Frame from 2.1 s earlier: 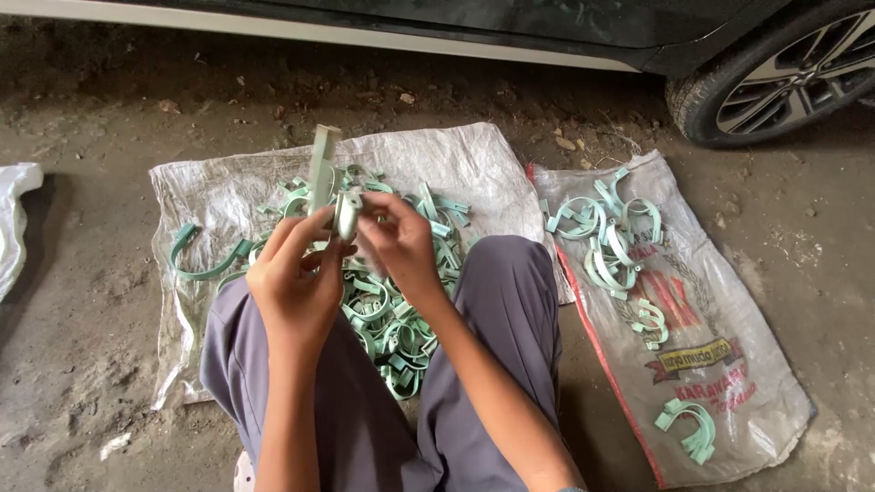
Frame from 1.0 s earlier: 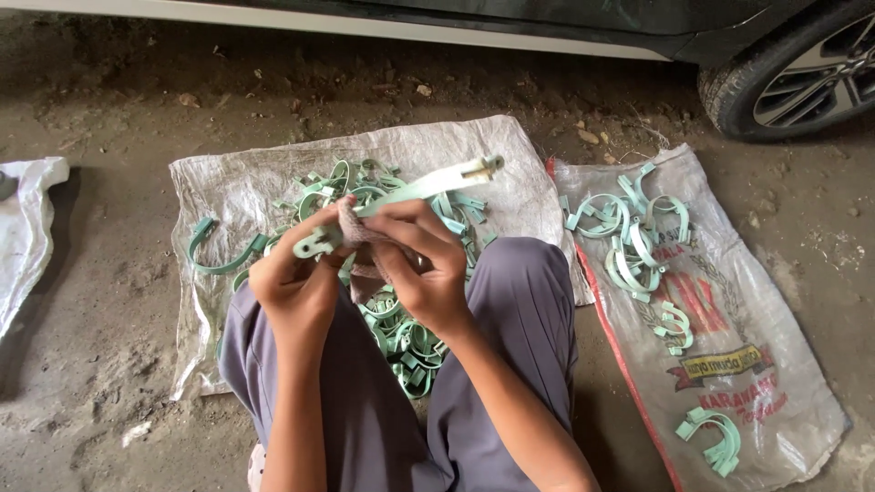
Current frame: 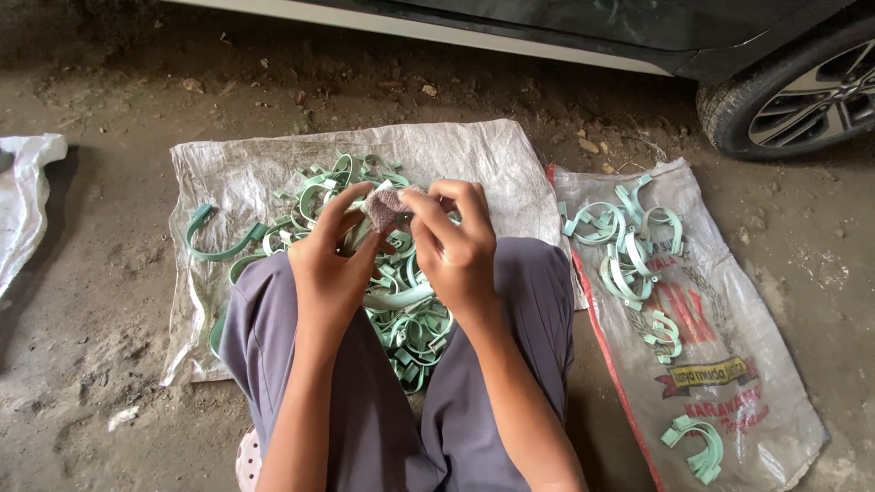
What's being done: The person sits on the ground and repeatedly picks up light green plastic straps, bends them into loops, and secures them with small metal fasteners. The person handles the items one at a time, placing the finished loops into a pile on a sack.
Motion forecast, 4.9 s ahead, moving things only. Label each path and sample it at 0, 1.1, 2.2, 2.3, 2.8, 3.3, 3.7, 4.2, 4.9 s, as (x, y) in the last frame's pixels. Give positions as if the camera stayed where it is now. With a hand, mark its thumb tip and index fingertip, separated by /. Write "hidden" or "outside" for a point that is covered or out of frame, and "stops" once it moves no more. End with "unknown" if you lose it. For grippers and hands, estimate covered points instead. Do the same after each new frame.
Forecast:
light green curved plastic strap: (392, 294) (350, 281) (346, 233) (337, 236) (316, 239) (312, 243) (314, 243) (311, 247) (324, 229)
pinkish-brown cloth: (388, 209) (508, 202) (440, 227) (475, 208) (438, 209) (426, 212) hidden hidden hidden
left hand: (383, 228)/(365, 193) (279, 189)/(275, 175) (392, 223)/(391, 269) (386, 224)/(379, 272) (365, 228)/(366, 261) (375, 226)/(374, 254) (384, 231)/(373, 263) (382, 234)/(372, 263) (396, 231)/(380, 257)
right hand: (426, 199)/(400, 193) (530, 154)/(546, 130) (467, 190)/(455, 177) (505, 183)/(493, 171) (444, 214)/(420, 206) (436, 210)/(414, 219) (451, 198)/(433, 211) (448, 198)/(426, 215) (431, 221)/(410, 243)

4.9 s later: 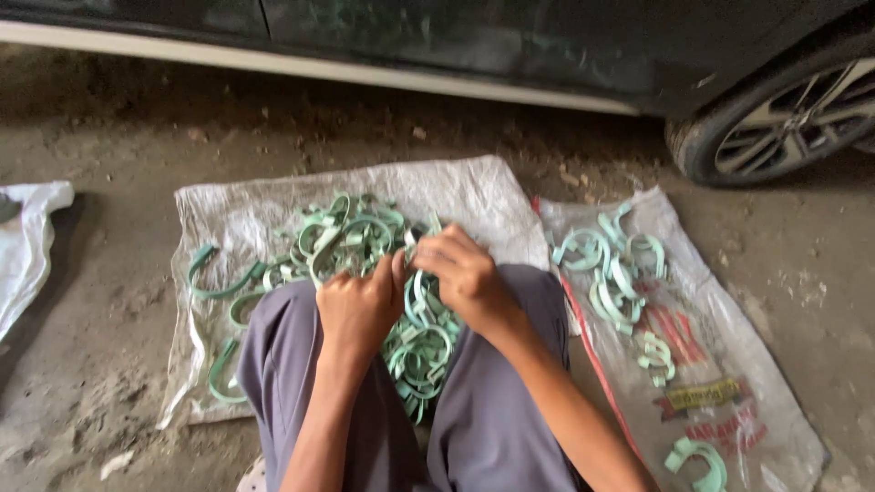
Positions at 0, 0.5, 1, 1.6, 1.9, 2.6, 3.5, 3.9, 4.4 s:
light green curved plastic strap: (335, 257) (344, 263) (386, 256) (396, 258) (398, 258) (400, 255) (410, 241) (406, 258) (394, 245)
pinkish-brown cloth: hidden hidden (485, 231) (439, 250) (434, 259) (439, 249) (420, 268) (423, 266) (457, 258)
left hand: (400, 257)/(385, 282) (407, 259)/(395, 283) (358, 242)/(386, 283) (372, 243)/(399, 285) (372, 245)/(397, 289) (376, 245)/(399, 288) (387, 247)/(400, 295) (400, 249)/(408, 291) (373, 242)/(397, 283)
right hand: (432, 248)/(413, 269) (452, 224)/(434, 244) (473, 217)/(474, 207) (424, 236)/(422, 239) (418, 247)/(416, 249) (424, 234)/(422, 236) (406, 247)/(402, 249) (411, 244)/(404, 247) (445, 247)/(440, 245)

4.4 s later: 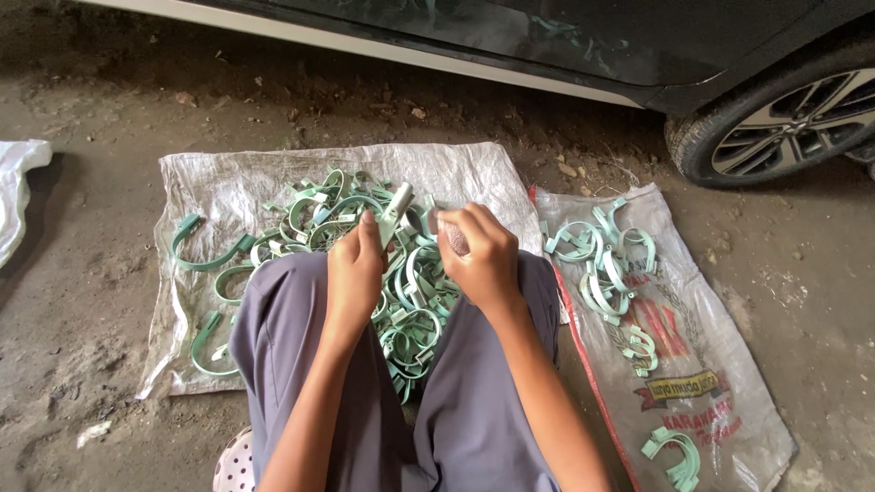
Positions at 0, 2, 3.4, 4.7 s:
pinkish-brown cloth: (454, 238) (469, 310) (417, 192) (542, 177)
light green curved plastic strap: hidden hidden (419, 229) (446, 149)
left hand: (368, 216)/(391, 261) (66, 422)/(77, 429) (229, 196)/(278, 175) (454, 167)/(465, 135)
right hand: (442, 226)/(437, 224) (459, 274)/(456, 257) (413, 188)/(411, 186) (571, 152)/(580, 142)

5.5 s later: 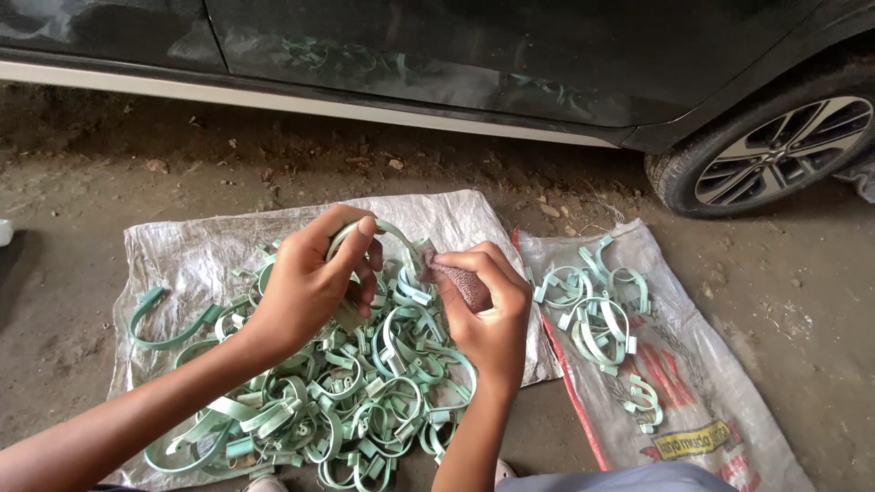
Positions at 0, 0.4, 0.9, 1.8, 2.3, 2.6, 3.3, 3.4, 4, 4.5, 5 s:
pinkish-brown cloth: (461, 283) (444, 285) (450, 288) (466, 293) (473, 295) (473, 298) (478, 301) (478, 302) (477, 303) (462, 300) (494, 293)
light green curved plastic strap: (372, 227) (367, 245) (373, 248) (394, 239) (400, 237) (403, 236) (395, 206) (396, 207) (400, 213) (405, 243) (412, 250)
left hand: (365, 227)/(387, 234) (370, 240)/(390, 252) (370, 251)/(392, 251) (391, 238)/(411, 237) (398, 234)/(417, 236) (411, 229)/(426, 232) (380, 195)/(402, 202) (380, 200)/(406, 205) (389, 206)/(410, 215) (412, 245)/(423, 252) (419, 265)/(425, 244)
right hand: (436, 264)/(435, 261) (418, 263)/(414, 260) (423, 262)/(422, 264) (444, 259)/(441, 259) (447, 259)/(444, 257) (451, 259)/(448, 255) (456, 266)/(453, 263) (458, 266)/(456, 259) (457, 264)/(456, 263) (448, 257)/(450, 253) (521, 253)/(525, 234)

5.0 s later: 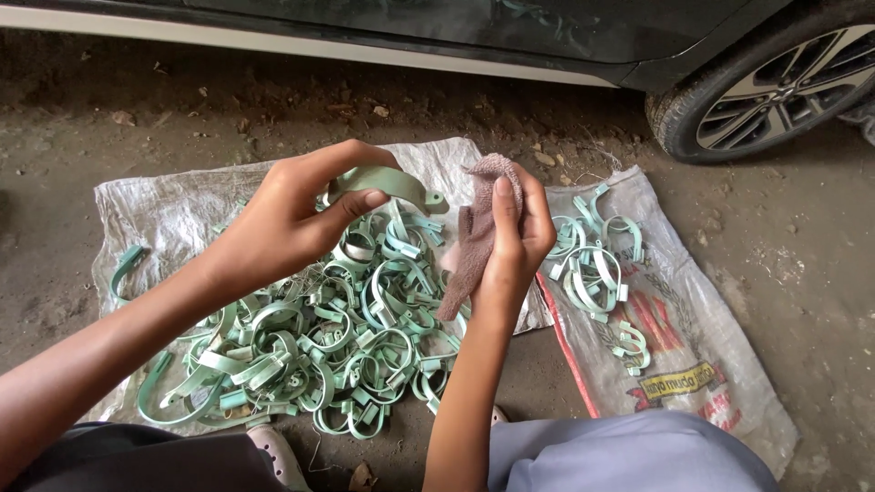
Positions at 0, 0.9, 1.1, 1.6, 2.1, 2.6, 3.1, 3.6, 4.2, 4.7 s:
pinkish-brown cloth: (476, 232) (409, 257) (396, 243) (381, 232) (395, 255) (393, 248) (400, 233) (381, 249) (379, 267) (377, 264)
light green curved plastic strap: (377, 180) (354, 176) (351, 172) (356, 176) (369, 201) (355, 182) (364, 203) (349, 194) (361, 207) (355, 212)
left hand: (384, 196)/(393, 174) (356, 186)/(370, 169) (363, 188)/(370, 164) (371, 196)/(372, 175) (380, 215)/(387, 201) (352, 186)/(366, 173) (347, 205)/(366, 203) (327, 203)/(345, 194) (345, 216)/(354, 219) (341, 222)/(356, 214)
right hand: (505, 185)/(511, 166) (416, 211)/(401, 192) (418, 201)/(398, 184) (409, 190)/(401, 172) (415, 181)/(413, 175) (391, 191)/(395, 181) (390, 192)/(389, 189) (374, 193)/(376, 194) (388, 193)/(388, 193) (384, 185)/(383, 191)

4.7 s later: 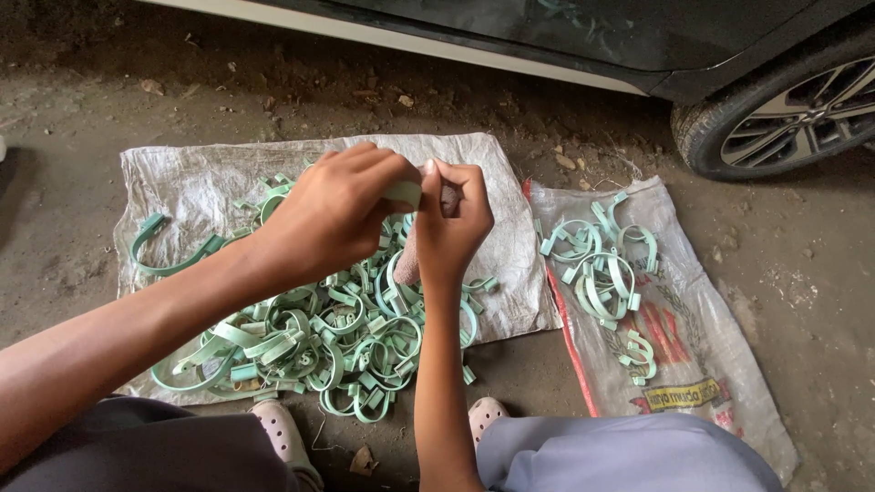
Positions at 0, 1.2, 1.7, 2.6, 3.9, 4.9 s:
pinkish-brown cloth: (416, 246) (540, 224) (529, 209) (465, 254) (475, 212) (459, 262)
light green curved plastic strap: (401, 193) (483, 187) (473, 210) (416, 207) (413, 220) (397, 188)
left hand: (385, 201)/(402, 194) (477, 199)/(492, 180) (462, 236)/(505, 226) (406, 228)/(449, 216) (417, 229)/(455, 239) (389, 203)/(391, 199)
right hand: (431, 168)/(428, 175) (594, 192)/(619, 178) (541, 169)/(548, 159) (470, 195)/(463, 186) (469, 150)/(461, 142) (467, 198)/(467, 190)

